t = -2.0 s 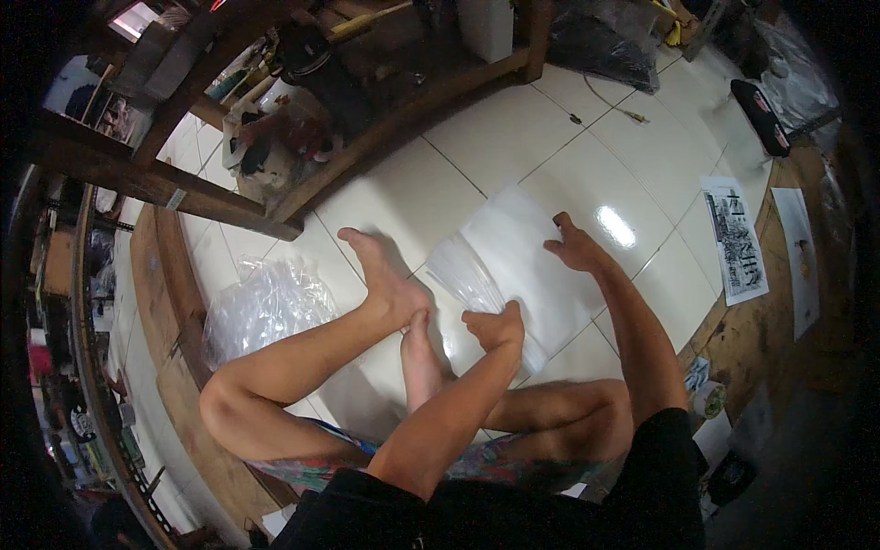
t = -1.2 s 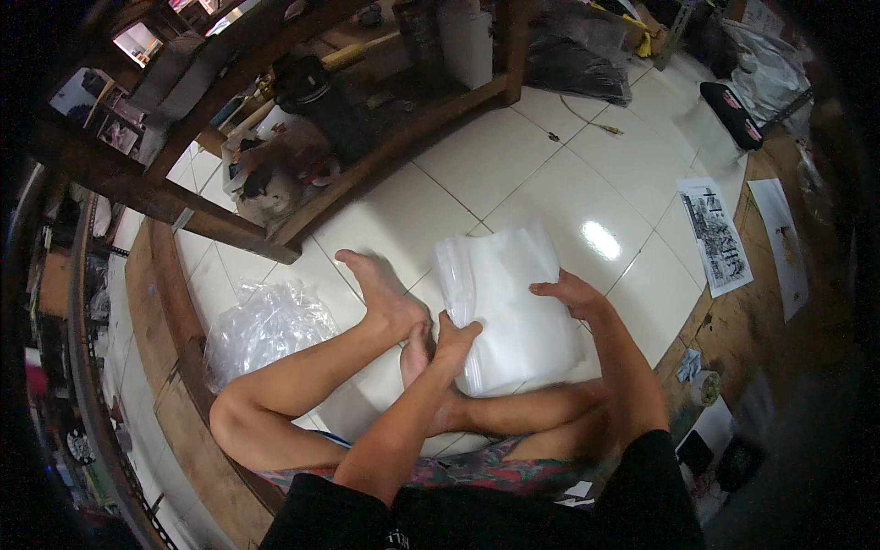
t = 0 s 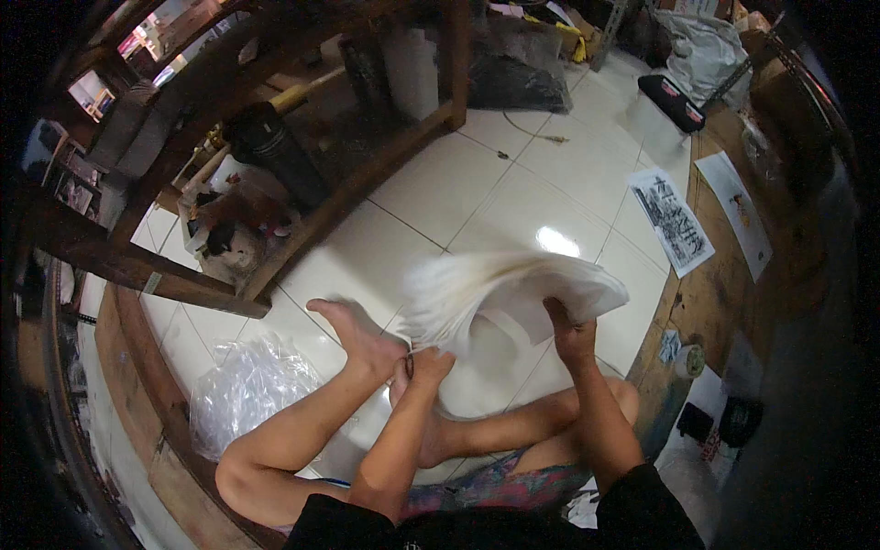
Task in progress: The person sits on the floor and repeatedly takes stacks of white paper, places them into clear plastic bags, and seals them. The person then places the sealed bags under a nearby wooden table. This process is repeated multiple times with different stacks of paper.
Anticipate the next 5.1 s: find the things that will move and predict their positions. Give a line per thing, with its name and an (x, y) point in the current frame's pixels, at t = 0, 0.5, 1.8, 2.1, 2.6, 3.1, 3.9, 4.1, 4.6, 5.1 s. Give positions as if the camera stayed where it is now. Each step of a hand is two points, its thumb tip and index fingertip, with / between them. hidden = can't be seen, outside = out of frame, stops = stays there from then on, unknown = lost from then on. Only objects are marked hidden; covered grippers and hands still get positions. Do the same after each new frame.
stack of white translucent sheets: (512, 291) (523, 281) (514, 285) (512, 303) (483, 323) (561, 273) (502, 309) (553, 325) (502, 319) (495, 329)
left hand: (463, 329)/(450, 307) (473, 328)/(461, 303) (481, 328)/(464, 311) (471, 351)/(458, 311) (442, 362)/(418, 321) (421, 348)/(428, 326) (443, 306)/(495, 287) (431, 323)/(488, 308) (462, 336)/(435, 305) (475, 338)/(428, 309)
right hand: (541, 306)/(547, 291) (549, 307)/(553, 295) (561, 296)/(562, 289) (571, 301)/(563, 276) (532, 312)/(531, 298) (601, 284)/(576, 258) (610, 299)/(592, 254) (606, 268)/(602, 255) (558, 285)/(550, 281) (527, 314)/(530, 313)

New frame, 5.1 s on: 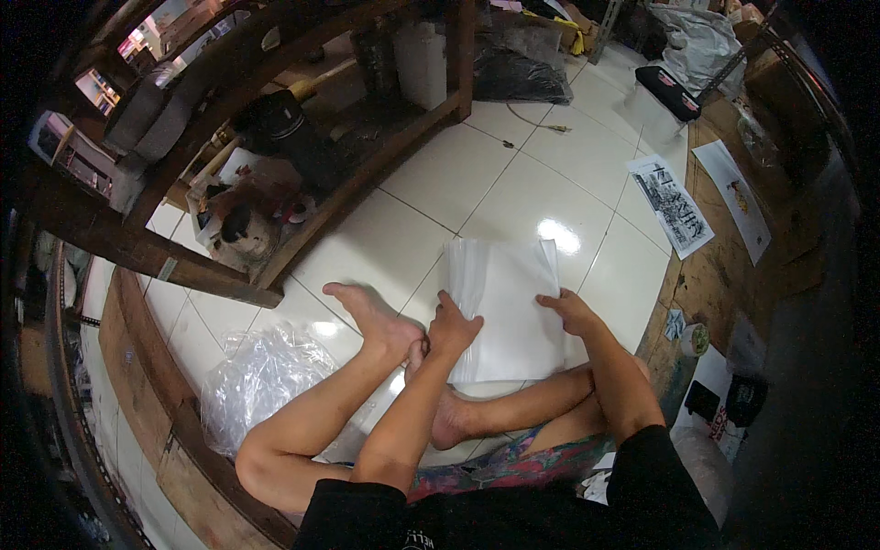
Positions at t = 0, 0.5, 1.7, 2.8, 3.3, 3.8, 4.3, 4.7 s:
stack of white translucent sheets: (505, 311) (508, 271) (496, 275) (488, 279) (500, 276) (504, 254) (508, 269) (497, 293)
left hand: (485, 321)/(438, 294) (480, 308)/(442, 282) (489, 319)/(442, 279) (498, 318)/(459, 277) (489, 316)/(463, 284) (473, 307)/(456, 279) (468, 298)/(453, 275) (481, 300)/(450, 296)
right hand: (534, 295)/(537, 295) (540, 287)/(542, 279) (537, 308)/(541, 216) (527, 286)/(492, 203) (541, 286)/(515, 209) (560, 274)/(577, 229) (552, 258)/(548, 252) (537, 277)/(537, 276)

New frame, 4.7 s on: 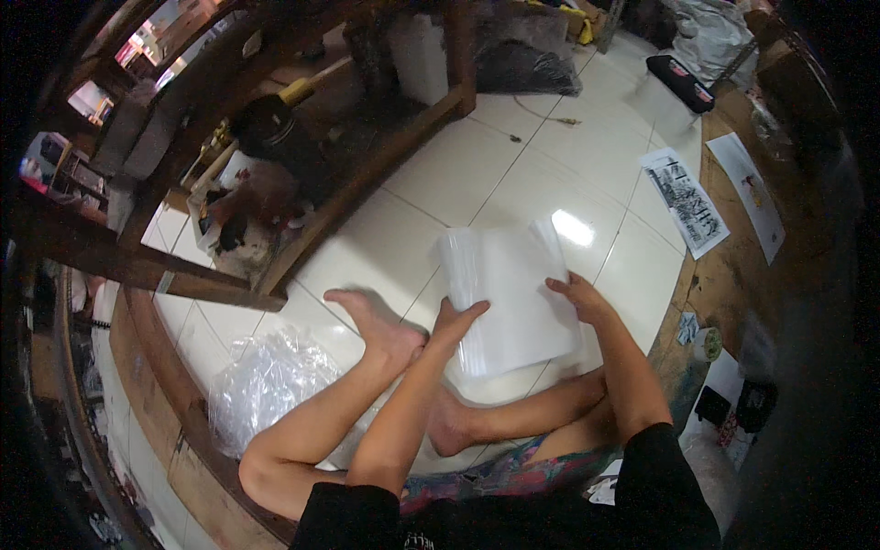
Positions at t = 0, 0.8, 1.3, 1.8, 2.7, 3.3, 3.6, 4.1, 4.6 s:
stack of white translucent sheets: (509, 296) (512, 295) (431, 273) (278, 383) (269, 446) (363, 533) (369, 520) (392, 406) (476, 284)
left hand: (492, 304)/(461, 298) (499, 313)/(456, 297) (424, 327)/(385, 323) (301, 446)/(279, 451) outside outside outside (326, 439)/(348, 410) (436, 306)/(434, 288)
right hand: (550, 280)/(551, 278) (549, 283)/(554, 289) (467, 245)/(482, 223) (277, 321)/(281, 298) (316, 407)/(312, 378) (364, 452)/(353, 446) (414, 458)/(400, 446) (454, 381)/(449, 330) (536, 275)/(533, 251)

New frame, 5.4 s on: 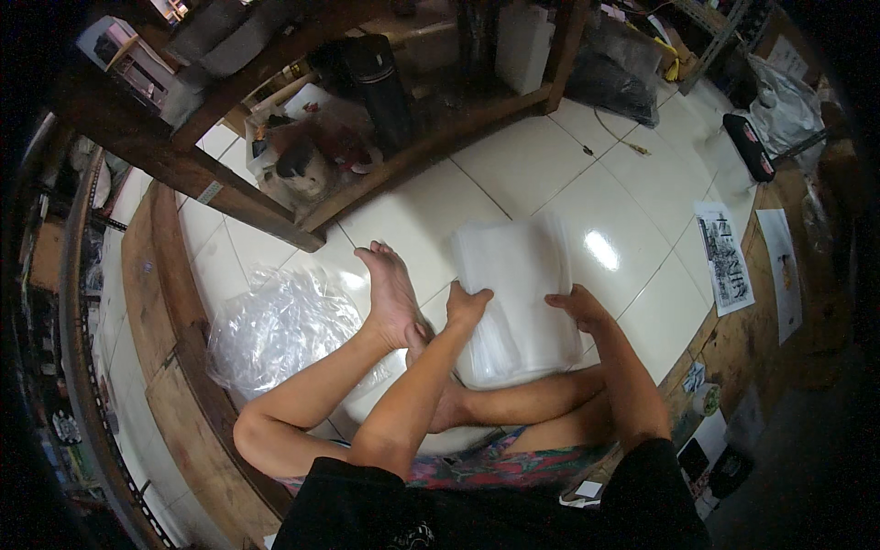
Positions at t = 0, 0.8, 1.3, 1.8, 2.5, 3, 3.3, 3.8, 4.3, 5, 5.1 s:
stack of white translucent sheets: (517, 300) (545, 275) (524, 266) (545, 263) (551, 274) (553, 235) (392, 253) (267, 541) hidden hidden hidden
left hand: (492, 288)/(470, 283) (502, 294)/(472, 252) (502, 294)/(456, 258) (494, 291)/(472, 259) (505, 304)/(481, 266) (512, 274)/(484, 248) (313, 371)/(305, 334) (278, 543)/(285, 530) outside outside outside
right hand: (546, 300)/(549, 295) (546, 296)/(554, 283) (529, 300)/(538, 282) (542, 284)/(548, 277) (543, 291)/(547, 283) (561, 271)/(563, 275) (434, 265)/(453, 230) (242, 479)/(232, 458) (278, 526)/(274, 513) (314, 537)/(295, 522) (309, 526)/(285, 513)

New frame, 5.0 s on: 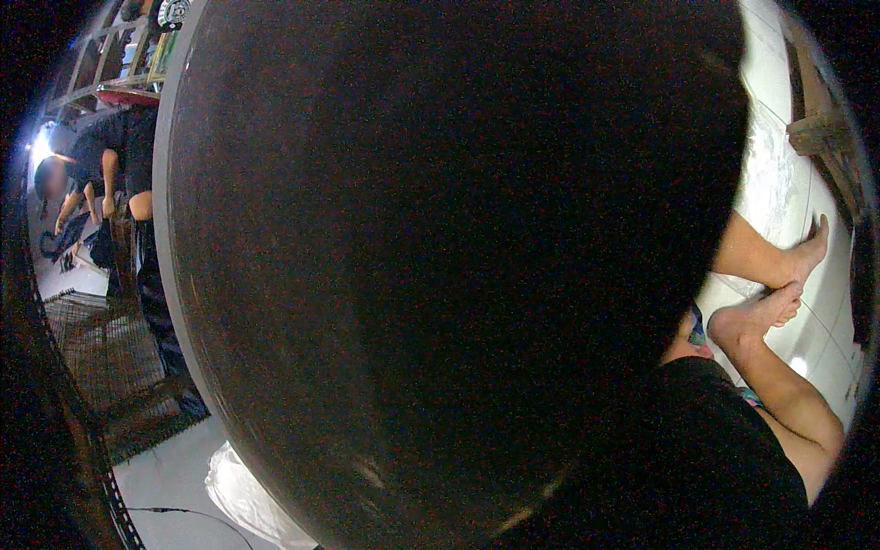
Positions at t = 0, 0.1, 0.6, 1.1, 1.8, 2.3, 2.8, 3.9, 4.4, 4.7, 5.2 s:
stack of white translucent sheets: hidden hidden (459, 305) (455, 296) (490, 318) (490, 318) (490, 318) hidden hidden hidden hidden
left hand: (395, 334)/(389, 327) (390, 322)/(388, 317) (398, 331)/(384, 325) (383, 307)/(356, 305) (451, 309)/(424, 293) (482, 316)/(460, 290) (497, 291)/(465, 255) (806, 150)/(801, 118) (823, 350)/(831, 351) (820, 319)/(824, 315) (822, 411)/(824, 409)
right hand: (440, 279)/(429, 241) (452, 265)/(439, 226) (521, 260)/(501, 229) (535, 267)/(514, 236) (537, 265)/(516, 231) (537, 265)/(517, 231) (543, 269)/(522, 234) unknown

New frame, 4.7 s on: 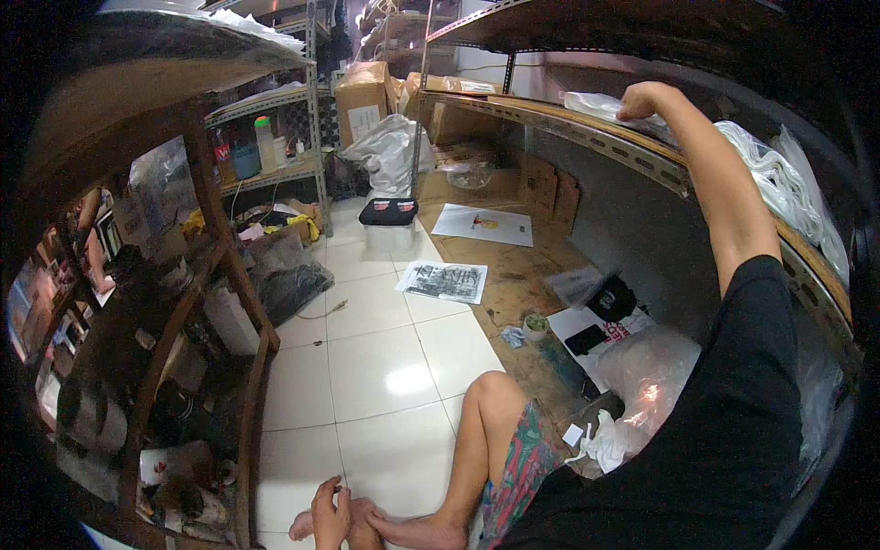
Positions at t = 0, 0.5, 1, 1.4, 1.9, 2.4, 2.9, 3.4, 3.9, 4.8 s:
stack of white translucent sheets: (608, 109) (540, 81) (349, 365) (346, 456) (366, 460) (361, 460) (359, 452) (353, 436) (364, 438) (379, 433)
clear plastic wrapper: (608, 109) (540, 79) (344, 354) (347, 454) (371, 457) (366, 456) (363, 450) (363, 429) (369, 427) (372, 439)
left hand: (346, 491)/(337, 479) (384, 448)/(379, 433) (337, 397)/(281, 378) (364, 502)/(344, 490) (433, 468)/(423, 466) (424, 463)/(420, 467) (418, 444)/(416, 452) (362, 405)/(371, 414) (382, 422)/(377, 425) (329, 477)/(338, 482)
right hand: (624, 122)/(629, 110) (537, 48)/(543, 43) (368, 241)/(367, 244) (387, 409)/(384, 408) (427, 445)/(429, 445) (419, 451)/(419, 453) (414, 437)/(414, 443) (424, 409)/(425, 407) (417, 403)/(413, 410) (409, 408)/(403, 393)

